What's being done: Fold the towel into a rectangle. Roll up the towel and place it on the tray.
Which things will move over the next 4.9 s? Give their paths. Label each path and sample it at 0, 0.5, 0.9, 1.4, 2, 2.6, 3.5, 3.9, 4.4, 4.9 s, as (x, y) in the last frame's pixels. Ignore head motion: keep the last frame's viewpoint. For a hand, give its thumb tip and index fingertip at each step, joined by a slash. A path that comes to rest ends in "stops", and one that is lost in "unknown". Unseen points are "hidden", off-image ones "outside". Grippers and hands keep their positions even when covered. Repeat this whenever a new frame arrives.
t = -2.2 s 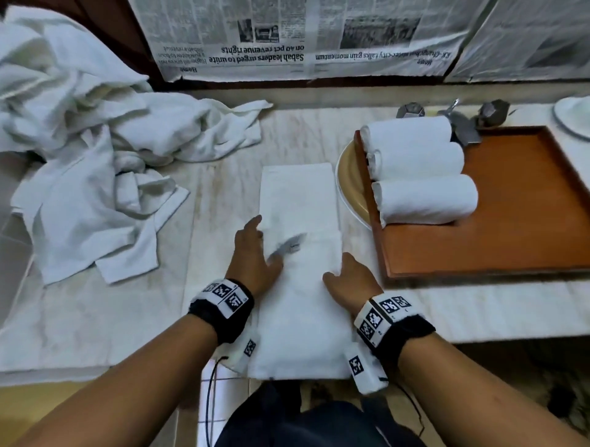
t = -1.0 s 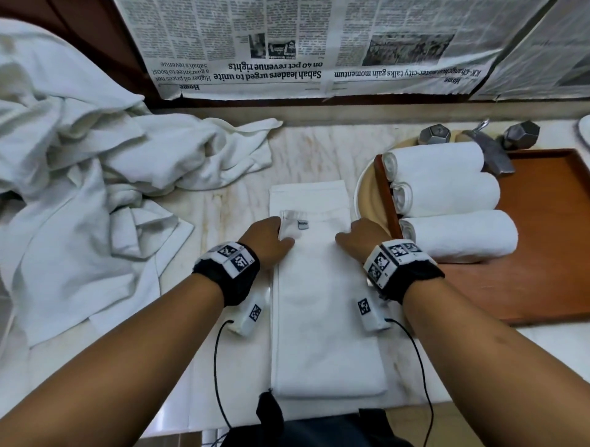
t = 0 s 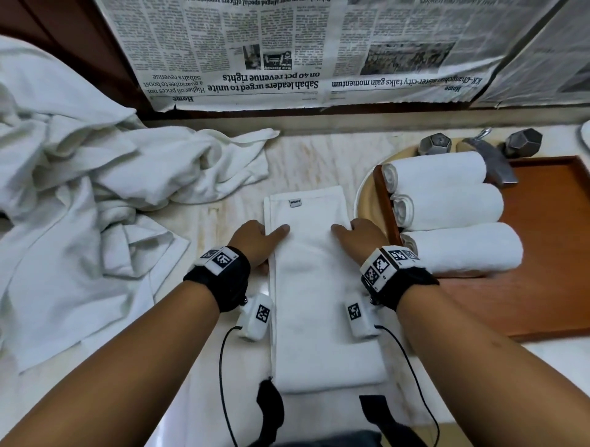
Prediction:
white hand towel with small label: (320, 289) (317, 305) (318, 308) (325, 329) (326, 355) (328, 356) (326, 375) (326, 380) (321, 377) (317, 370)
left hand: (289, 227)/(267, 245) (291, 280)/(274, 246) (286, 316)/(290, 307) (316, 392)/(298, 373) outside/(298, 438) (295, 429)/(291, 428) (285, 432)/outside outside/(310, 446) outside/(304, 423) (291, 426)/(285, 411)
right hand: (336, 226)/(346, 234) (342, 278)/(337, 242) (361, 316)/(356, 301) (367, 406)/(362, 379) (392, 443)/(381, 432) (380, 410)/(374, 413) (378, 414)/(384, 417) (374, 412)/(384, 418) outside/(368, 429) (357, 410)/(358, 395)

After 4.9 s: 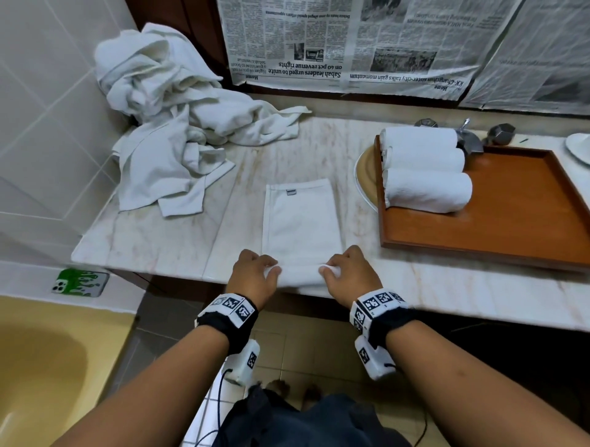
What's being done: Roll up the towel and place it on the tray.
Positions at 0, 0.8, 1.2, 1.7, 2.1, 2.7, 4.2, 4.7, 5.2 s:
white hand towel with small label: (301, 236) (302, 238) (298, 243) (302, 242) (300, 244) (300, 251) (301, 264) (301, 272) (293, 265)
left hand: (275, 269)/(273, 264) (275, 294)/(276, 268) (279, 263)/(269, 274) (292, 280)/(289, 264) (303, 288)/(288, 268) (300, 299)/(288, 269) (302, 292)/(291, 266) (297, 315)/(283, 269) (301, 280)/(284, 259)
right hand: (323, 267)/(328, 266) (320, 274)/(318, 263) (325, 284)/(323, 268) (316, 282)/(318, 268) (318, 286)/(317, 257) (317, 275)/(315, 262) (325, 303)/(320, 268) (322, 290)/(316, 260) (317, 281)/(313, 255)

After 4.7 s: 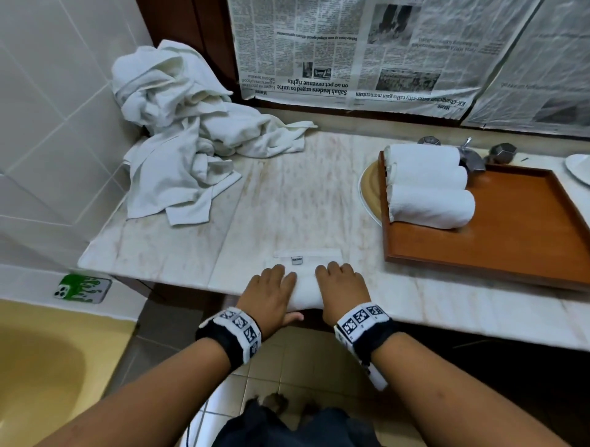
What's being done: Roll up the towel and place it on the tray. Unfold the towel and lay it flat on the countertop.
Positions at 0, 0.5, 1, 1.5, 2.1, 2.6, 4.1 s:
white hand towel with small label: (305, 284) (298, 277) (289, 260) (297, 233) (297, 236) (410, 220) (424, 231)
left hand: (300, 327)/(288, 281) (305, 292)/(288, 270) (282, 260)/(264, 282) (305, 203)/(298, 232) (302, 213)/(295, 216) (416, 200)/(397, 200) (418, 207)/(384, 207)
right hand: (326, 303)/(320, 272) (322, 294)/(318, 268) (317, 289)/(316, 258) (297, 257)/(318, 235) (306, 260)/(317, 236) (435, 249)/(437, 205) (459, 219)/(476, 199)

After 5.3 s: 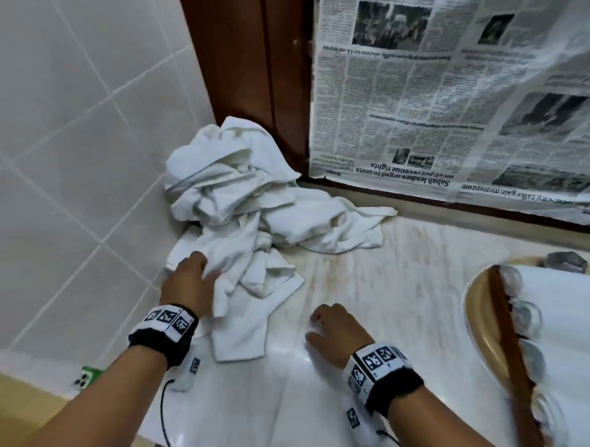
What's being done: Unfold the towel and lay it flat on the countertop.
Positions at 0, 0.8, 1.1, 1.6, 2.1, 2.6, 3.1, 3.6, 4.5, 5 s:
white hand towel with yellow stain: hidden (298, 241) (340, 225) (307, 290) (358, 403) outside outside outside outside outside
left hand: (217, 271)/(205, 269) (251, 287)/(258, 233) (258, 234)/(257, 209) (302, 216)/(315, 215) (356, 344)/(372, 365) outside outside outside outside outside
right hand: (306, 332)/(310, 316) (309, 275)/(318, 278) (378, 255)/(379, 245) (315, 261)/(336, 239) (380, 374)/(382, 340) outside outside outside outside outside

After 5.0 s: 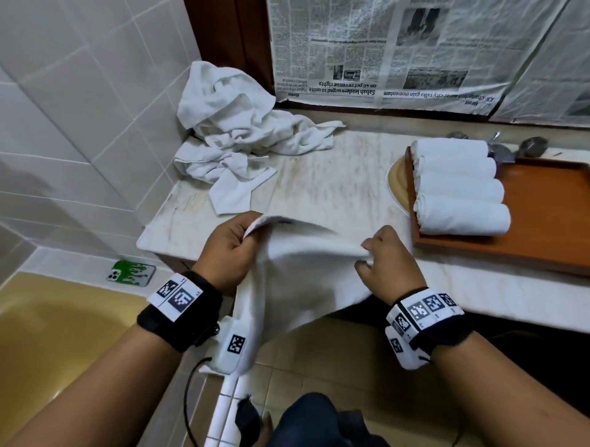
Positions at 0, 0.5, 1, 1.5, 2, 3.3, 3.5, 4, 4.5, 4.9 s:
white hand towel with yellow stain: (295, 277) (318, 265) (324, 194) (316, 199) (311, 202) (319, 232) (314, 233) stops
left hand: (263, 222)/(281, 222) (215, 227)/(227, 223) (261, 120)/(270, 126) (286, 136)/(281, 137) (305, 192)/(304, 187) (307, 248)/(296, 221) (308, 248)/(296, 221) (302, 220)/(294, 189) (316, 180)/(314, 162) (309, 174)/(301, 156)
right hand: (362, 263)/(365, 259) (377, 225)/(381, 230) (408, 134)/(400, 137) (375, 147)/(375, 150) (323, 202)/(328, 184) (386, 288)/(391, 288) (368, 276)/(369, 264) (337, 209)/(348, 190) (320, 182)/(329, 165) (336, 174)/(352, 158)

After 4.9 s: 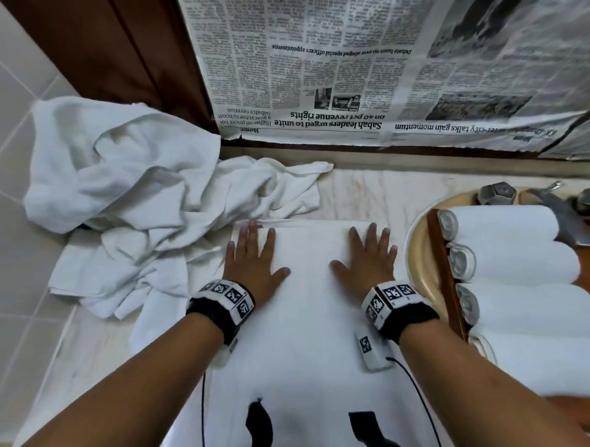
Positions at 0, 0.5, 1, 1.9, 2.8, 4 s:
left hand: (291, 268)/(274, 231) (282, 282)/(263, 242) (281, 316)/(266, 268) (293, 431)/(284, 348) outside/(243, 417) (279, 385)/(253, 322)
right hand: (331, 262)/(350, 228) (327, 281)/(346, 243) (339, 303)/(356, 263) (316, 378)/(329, 325) outside/(374, 413) (331, 364)/(352, 310)

